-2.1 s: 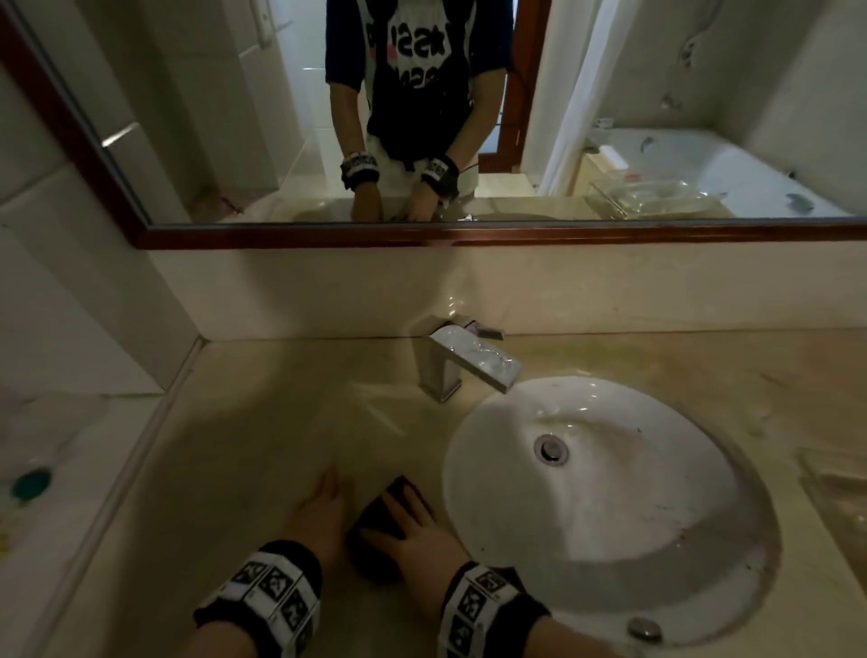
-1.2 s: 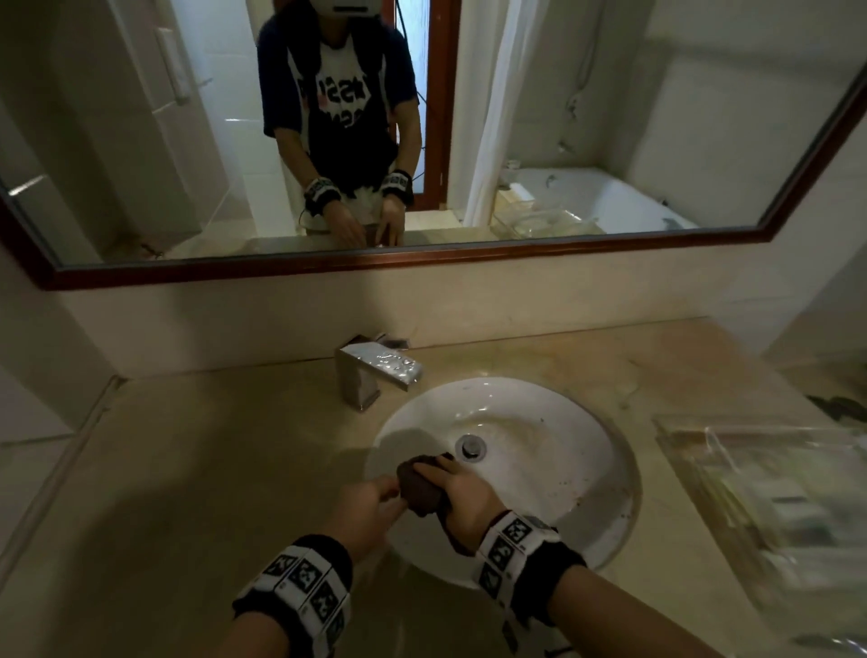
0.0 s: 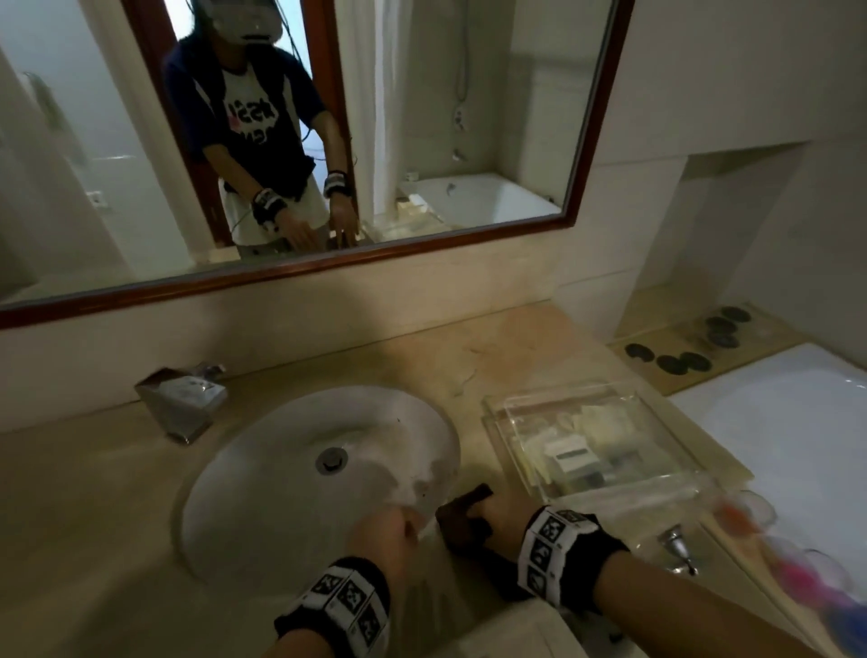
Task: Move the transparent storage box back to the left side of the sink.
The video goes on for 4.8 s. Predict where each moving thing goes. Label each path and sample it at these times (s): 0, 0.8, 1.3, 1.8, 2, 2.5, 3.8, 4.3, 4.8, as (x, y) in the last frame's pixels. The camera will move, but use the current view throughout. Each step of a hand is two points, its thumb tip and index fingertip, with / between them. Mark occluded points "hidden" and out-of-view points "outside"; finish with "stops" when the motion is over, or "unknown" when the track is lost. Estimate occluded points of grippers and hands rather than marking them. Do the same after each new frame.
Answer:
dark brown rag: (463, 522) (519, 557) (519, 557) (519, 557) (519, 557) (519, 557) (519, 557) hidden hidden
transparent storage box: (593, 454) (581, 457) (572, 466) (571, 462) (574, 461) (579, 459) (378, 456) (91, 566) outside
left hand: (406, 524)/(425, 525) (561, 449)/(529, 407) (524, 456)/(513, 418) (548, 471)/(523, 422) (557, 469)/(521, 420) (571, 480)/(525, 420) (339, 511)/(274, 433) outside outside
right hand: (475, 527)/(470, 512) (662, 456)/(642, 397) (652, 461)/(624, 404) (651, 455)/(626, 394) (647, 449)/(627, 397) (652, 457)/(626, 404) (446, 457)/(425, 382) (164, 547)/(157, 470) (30, 491)/(56, 428)

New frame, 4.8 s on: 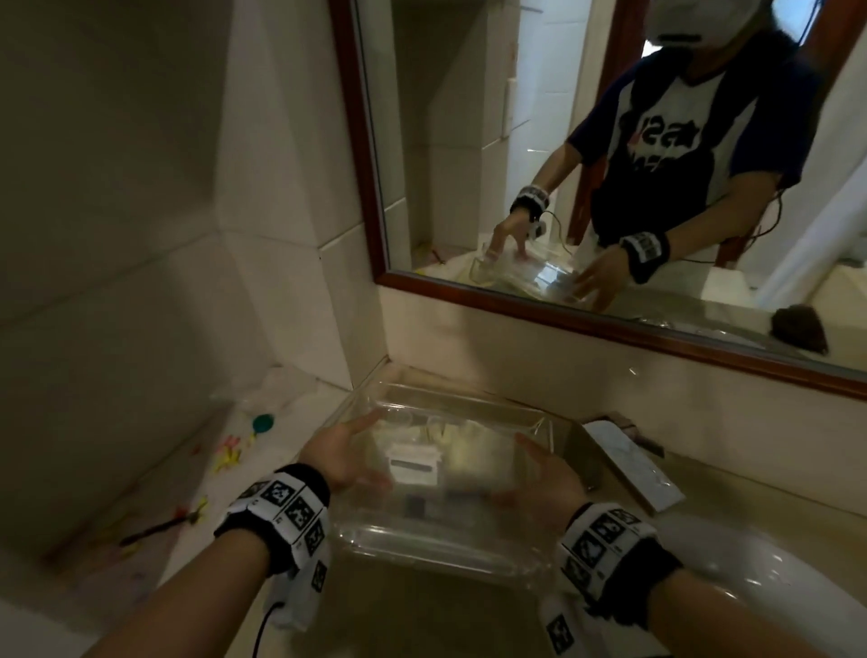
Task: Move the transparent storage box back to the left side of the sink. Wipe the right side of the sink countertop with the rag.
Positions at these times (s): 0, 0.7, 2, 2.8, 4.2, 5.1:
transparent storage box: (444, 478) (443, 426) (439, 417) (420, 400) stops
left hand: (392, 486)/(384, 407) (404, 392)/(398, 363) (406, 408)/(415, 373) (544, 446)/(549, 432) outside outside
right hand: (494, 496)/(515, 436) (465, 414)/(496, 384) (448, 427)/(470, 387) (604, 500)/(608, 492) outside outside

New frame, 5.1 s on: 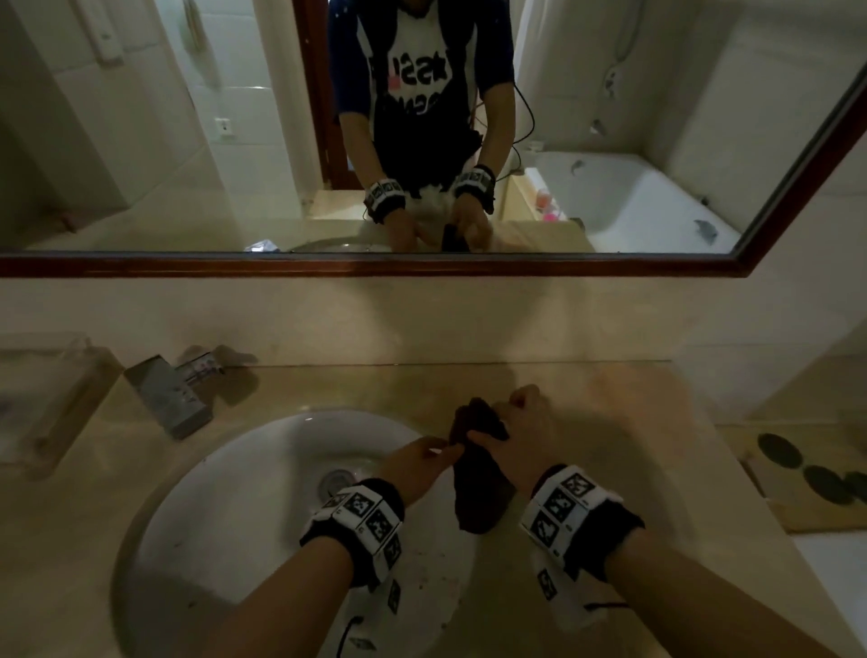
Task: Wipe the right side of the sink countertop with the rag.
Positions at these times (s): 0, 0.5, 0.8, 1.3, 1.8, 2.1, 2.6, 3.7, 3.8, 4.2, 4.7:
dark brown rag: (478, 464) (478, 428) (455, 426) (485, 401) (505, 389) (452, 386) (468, 378) (445, 404) (436, 421) (551, 366) (514, 394)
left hand: (462, 439)/(447, 444) (483, 390)/(462, 391) (458, 389)/(432, 394) (417, 395)/(429, 391) (358, 422)/(369, 383) (344, 426)/(369, 387) (344, 424)/(369, 387) (350, 437)/(368, 385) (362, 448)/(367, 388) (439, 441)/(431, 388) (395, 428)/(432, 388)
right hand: (469, 424)/(485, 421) (479, 380)/(473, 373) (477, 390)/(486, 356) (478, 396)/(468, 368) (497, 400)/(495, 358) (458, 409)/(437, 382) (465, 398)/(458, 361) (455, 425)/(433, 396) (452, 444)/(428, 418) (564, 375)/(547, 349) (534, 432)/(502, 393)

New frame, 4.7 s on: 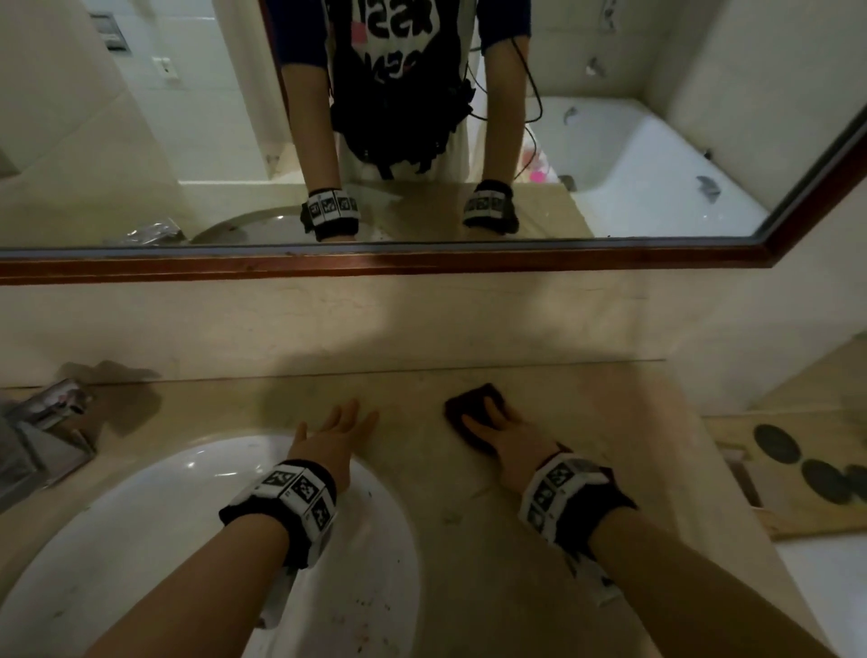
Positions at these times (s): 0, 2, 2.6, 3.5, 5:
dark brown rag: (475, 414) (580, 396) (676, 370) (401, 498) (427, 490)
left hand: (326, 462)/(376, 406) (411, 449)/(415, 398) (416, 441)/(419, 396) (363, 457)/(369, 403) (315, 516)/(337, 444)
right hand: (498, 463)/(461, 412) (600, 390)/(581, 379) (660, 393)/(658, 360) (422, 497)/(399, 489) (416, 536)/(409, 482)

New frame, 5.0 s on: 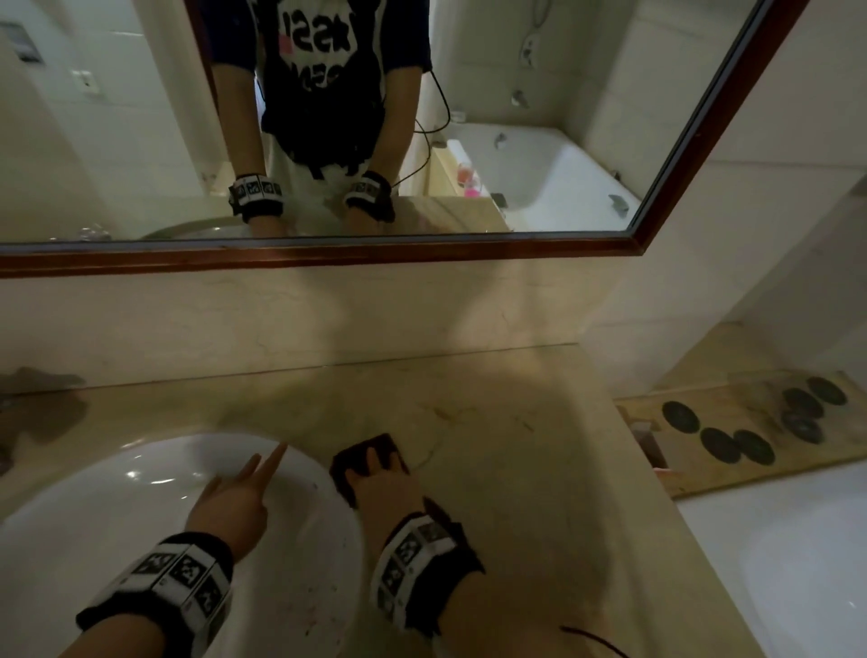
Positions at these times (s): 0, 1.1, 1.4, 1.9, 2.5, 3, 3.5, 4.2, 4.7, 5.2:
dark brown rag: (366, 465) (548, 356) (424, 401) (298, 543) (572, 492) (359, 555) (558, 530) (357, 607) (404, 574) (657, 494)
left hand: (256, 499)/(277, 430) (355, 472)/(331, 421) (345, 474)/(322, 425) (232, 559)/(236, 490) (357, 654)/(371, 572) outside/(321, 580) outside/(321, 599) outside/(254, 655) outside/(311, 621) outside/(326, 583)
right hand: (356, 506)/(349, 461) (543, 377)/(540, 344) (427, 418)/(411, 386) (314, 546)/(301, 518) (565, 516)/(548, 465) (358, 607)/(338, 552) (552, 528)/(553, 510) outside/(329, 595) (418, 573)/(407, 547) (680, 501)/(656, 464)

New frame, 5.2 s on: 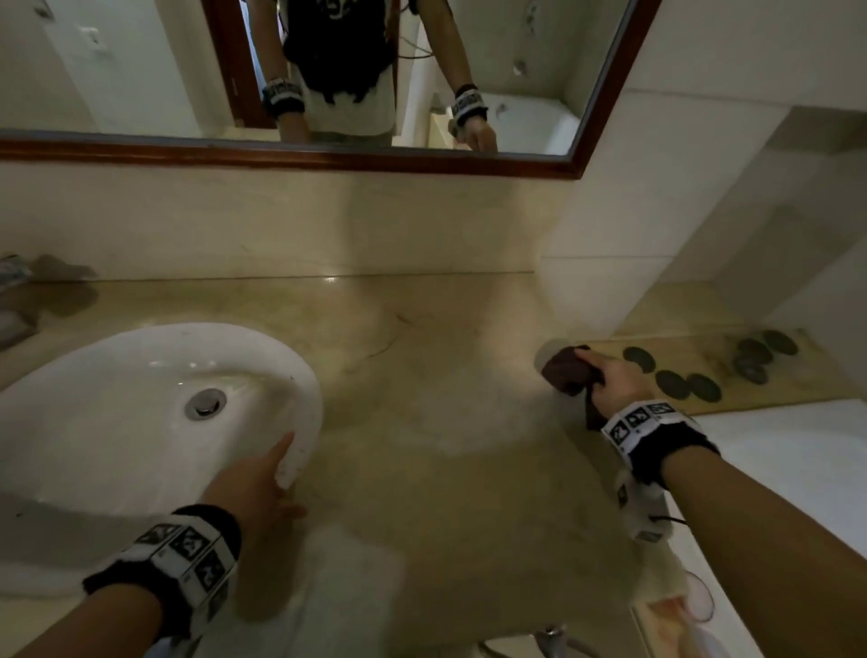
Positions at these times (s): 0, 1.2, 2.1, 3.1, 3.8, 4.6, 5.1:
dark brown rag: (572, 373) (539, 432) (341, 490) (297, 517) (122, 656) (272, 470) (603, 487)
left hand: (307, 495)/(290, 421) (289, 501)/(309, 450) (155, 632)/(184, 508) (105, 656)/(145, 525) outside/(122, 542) (129, 617)/(183, 524) (275, 551)/(294, 484)
right hand: (586, 375)/(575, 352) (578, 462)/(529, 418) (307, 519)/(335, 476) (262, 545)/(293, 504) outside (308, 502)/(268, 455) (618, 512)/(615, 453)

